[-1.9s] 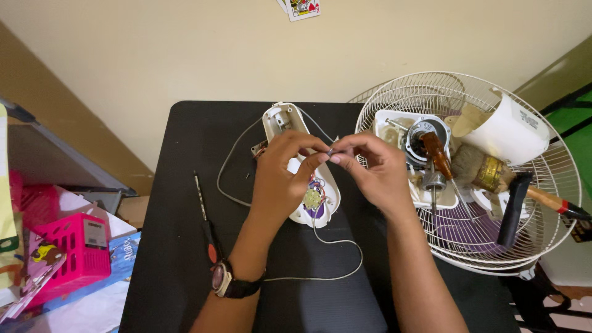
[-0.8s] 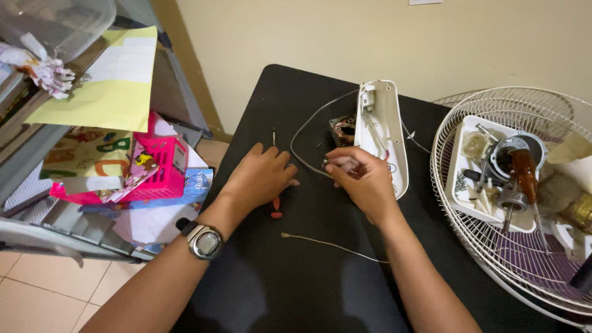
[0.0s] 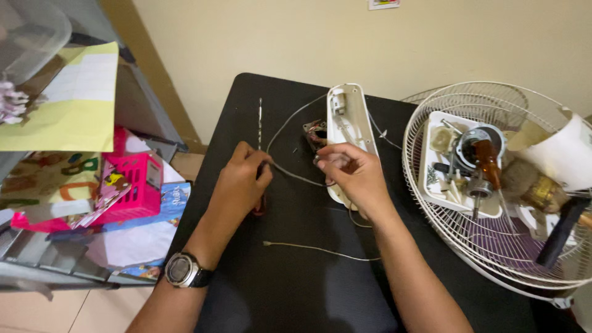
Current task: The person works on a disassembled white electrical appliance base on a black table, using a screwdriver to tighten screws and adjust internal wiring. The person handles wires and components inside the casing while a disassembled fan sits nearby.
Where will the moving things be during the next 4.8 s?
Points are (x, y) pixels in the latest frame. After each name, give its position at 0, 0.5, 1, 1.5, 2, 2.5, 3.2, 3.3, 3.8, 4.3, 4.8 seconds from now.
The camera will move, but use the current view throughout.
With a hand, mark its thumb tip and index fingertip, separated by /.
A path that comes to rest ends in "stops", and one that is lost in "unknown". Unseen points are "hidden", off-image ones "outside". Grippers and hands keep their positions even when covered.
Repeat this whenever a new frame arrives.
black and red screwdriver: (259, 155) (341, 129) (353, 122) (344, 123) (340, 124) (391, 125) (420, 142) (421, 146) (435, 165) (425, 169) (414, 169)
small metal clip with screw: (316, 160) (369, 141) (365, 144) (359, 142) (349, 134) (341, 131) hidden hidden hidden hidden hidden
left hand: (269, 167)/(268, 160) (353, 145)/(350, 134) (360, 148)/(361, 135) (354, 139)/(353, 132) (344, 134)/(345, 126) (334, 132)/(334, 126) (342, 136)/(342, 129) (345, 134)/(346, 127) (343, 132)/(352, 127) (348, 126)/(353, 124) (344, 131)/(345, 124)
right hand: (321, 165)/(319, 156) (374, 148)/(379, 132) (370, 151)/(375, 134) (363, 150)/(367, 136) (346, 167)/(352, 159) (397, 157)/(401, 153) (444, 159)/(449, 150) (447, 165)/(456, 155) (454, 189)/(467, 175) (437, 191)/(452, 178) (421, 193)/(435, 180)

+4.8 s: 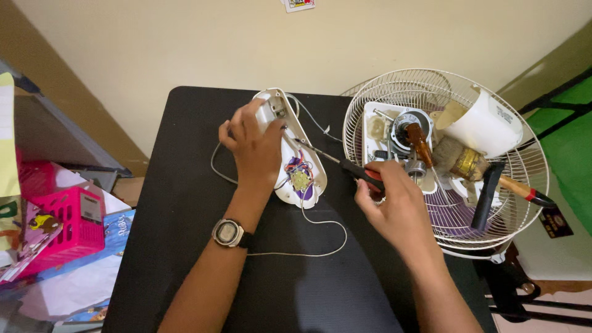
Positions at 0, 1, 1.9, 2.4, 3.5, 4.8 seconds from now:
white plastic fan base casing with wiring: (290, 150) (288, 148) (295, 149) (295, 148) (310, 151) (311, 150)
small metal clip with screw: hidden (287, 134) (292, 134) (292, 131) (304, 132) (303, 132)
left hand: (282, 133)/(282, 126) (283, 135)/(281, 127) (289, 136)/(286, 128) (291, 134)/(289, 128) (301, 137)/(299, 130) (300, 139)/(300, 131)
right hand: (358, 184)/(369, 170) (355, 183)/(364, 166) (353, 188)/(363, 172) (348, 188)/(360, 172) (350, 185)/(361, 169) (350, 181)/(356, 167)

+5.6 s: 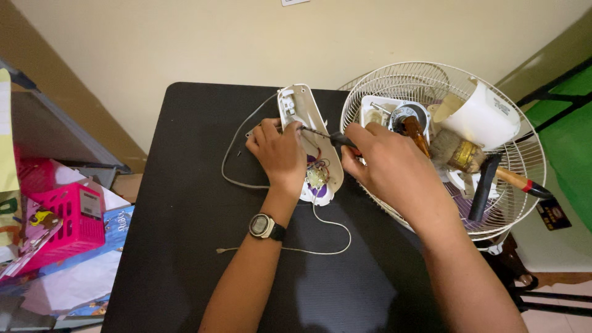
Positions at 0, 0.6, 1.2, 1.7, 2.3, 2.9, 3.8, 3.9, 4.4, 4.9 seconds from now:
right hand: (343, 151)/(357, 144) (345, 148)/(356, 137) (347, 157)/(355, 142) (350, 165)/(355, 142) (358, 147)/(372, 135) (361, 150)/(370, 138) (359, 147)/(372, 135) (360, 145)/(375, 137) (364, 143)/(373, 133) (364, 149)/(379, 132)

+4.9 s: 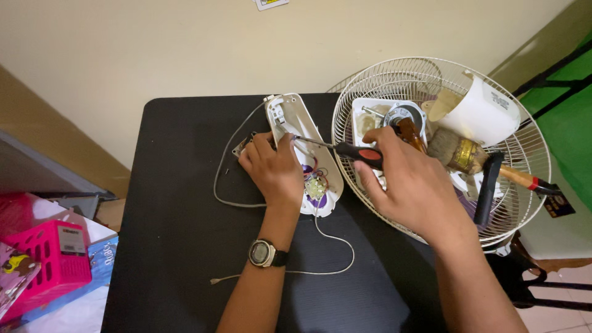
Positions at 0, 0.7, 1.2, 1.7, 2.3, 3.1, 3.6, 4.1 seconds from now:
right hand: (359, 162)/(374, 143) (361, 161)/(377, 150) (358, 156)/(374, 145) (350, 154)/(374, 133) (352, 151)/(370, 138) (347, 149)/(368, 136) (347, 146)/(369, 137) (349, 157)/(373, 142)

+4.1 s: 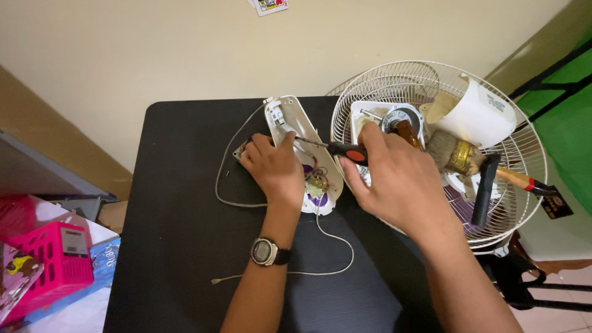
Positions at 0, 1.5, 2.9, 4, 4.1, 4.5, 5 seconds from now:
black and red screwdriver: (332, 147) (333, 148) (327, 149) (316, 152) (315, 152) (311, 142) (308, 145)
white plastic fan base casing with wiring: (303, 154) (301, 155) (298, 156) (289, 157) stops
small metal clip with screw: (294, 138) (293, 137) (288, 139) (271, 140) stops
left hand: (287, 149)/(290, 134) (285, 149)/(290, 135) (303, 170)/(283, 140) (267, 175)/(273, 171) (270, 172)/(272, 174) stops
right hand: (345, 160)/(368, 145) (344, 164)/(365, 143) (335, 163)/(355, 154) (332, 166)/(347, 161) (328, 166)/(345, 161) (332, 160)/(336, 140) (329, 164)/(338, 150)

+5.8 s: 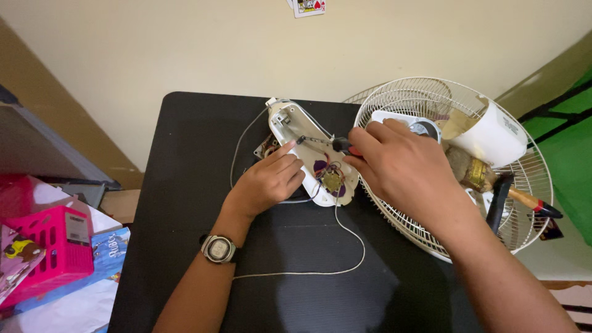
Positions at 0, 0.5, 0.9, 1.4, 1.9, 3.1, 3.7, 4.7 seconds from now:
black and red screwdriver: (337, 143) (336, 144) (335, 150) (334, 157) (334, 159) (335, 143) (334, 144) (327, 153)
white plastic fan base casing with wiring: (313, 154) (312, 152) (308, 152) (306, 151) (307, 152) (306, 148) (305, 149) (300, 148)
left hand: (296, 171)/(299, 172) (296, 172)/(300, 171) (294, 173)/(299, 172) (292, 175)/(297, 170) (281, 159)/(284, 157) stops
right hand: (347, 163)/(362, 148) (340, 153)/(367, 150) (340, 167)/(357, 154) (341, 174)/(360, 163) (344, 183)/(355, 168) (346, 141)/(366, 147) (345, 149)/(366, 148) (332, 163)/(350, 158)

